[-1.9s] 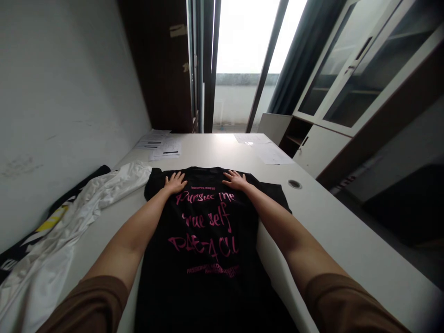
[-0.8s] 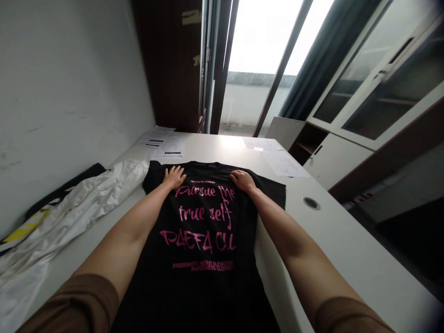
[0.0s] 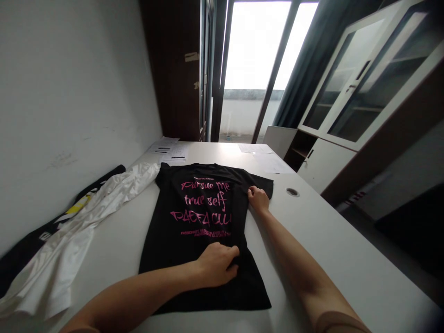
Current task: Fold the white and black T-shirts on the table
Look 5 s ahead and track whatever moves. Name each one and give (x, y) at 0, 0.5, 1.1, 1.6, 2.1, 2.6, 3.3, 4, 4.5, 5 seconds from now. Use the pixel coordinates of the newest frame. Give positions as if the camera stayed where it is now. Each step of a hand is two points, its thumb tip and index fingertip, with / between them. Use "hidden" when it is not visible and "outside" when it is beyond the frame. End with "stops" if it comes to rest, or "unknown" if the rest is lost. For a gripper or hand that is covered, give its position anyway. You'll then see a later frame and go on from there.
left hand: (237, 268)/(238, 258) (243, 270)/(254, 276) (245, 300)/(245, 292) (261, 317)/(263, 298) (282, 326)/(294, 297) (167, 268)/(177, 245) (120, 271)/(143, 249) (283, 326)/(294, 301) (291, 332)/(298, 304) outside/(298, 308)
right hand: (250, 190)/(250, 189) (252, 188)/(253, 185) (252, 187)/(251, 182) (252, 186)/(252, 180) (260, 183)/(264, 180) (242, 187)/(245, 184) (240, 190)/(244, 186) (245, 195)/(245, 189) stops

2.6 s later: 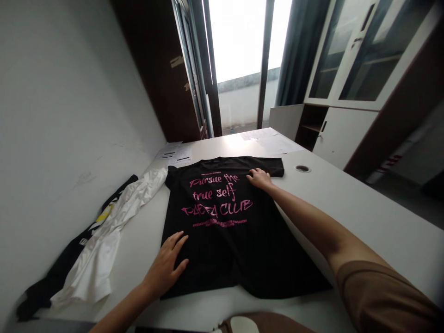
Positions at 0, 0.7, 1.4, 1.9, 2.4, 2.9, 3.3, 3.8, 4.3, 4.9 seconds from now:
left hand: (184, 257)/(189, 236) (144, 264)/(162, 244) (297, 294)/(306, 271) (307, 300)/(313, 274) (305, 306)/(313, 278) (299, 289)/(296, 281) (307, 296)/(305, 286) (299, 289)/(297, 280) (301, 287)/(306, 277) (302, 293)/(320, 291)
right hand: (247, 175)/(250, 171) (245, 178)/(249, 173) (251, 182)/(251, 176) (251, 182)/(250, 177) (253, 182)/(253, 179) (252, 183)/(252, 179) (267, 177)/(268, 175) (273, 176)/(276, 173) unknown

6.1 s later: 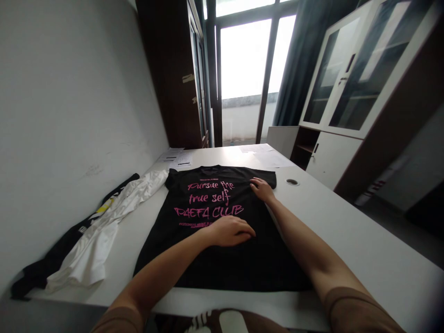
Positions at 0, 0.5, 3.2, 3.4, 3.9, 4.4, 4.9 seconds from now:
left hand: (248, 237)/(255, 239) (174, 191)/(174, 190) (163, 176)/(161, 175) (158, 180)/(155, 176) (157, 178)/(155, 174) (155, 183)/(153, 179) (169, 189)/(170, 185)
right hand: (251, 185)/(250, 180) (242, 192)/(242, 187) (248, 192)/(246, 190) stops

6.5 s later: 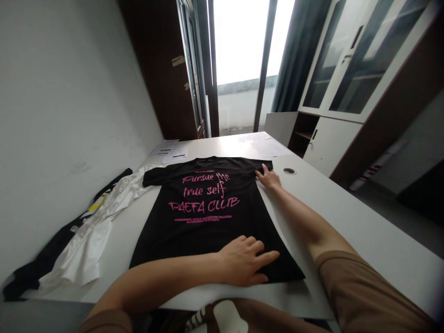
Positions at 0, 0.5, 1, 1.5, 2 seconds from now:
left hand: (271, 285)/(280, 256) (303, 283)/(296, 265) (296, 270)/(290, 262) (294, 275)/(297, 264) (274, 254)/(270, 248)
right hand: (256, 172)/(264, 166) (264, 167)/(265, 165) (262, 165)/(264, 163) (272, 163)/(269, 161) (254, 159)/(254, 156)

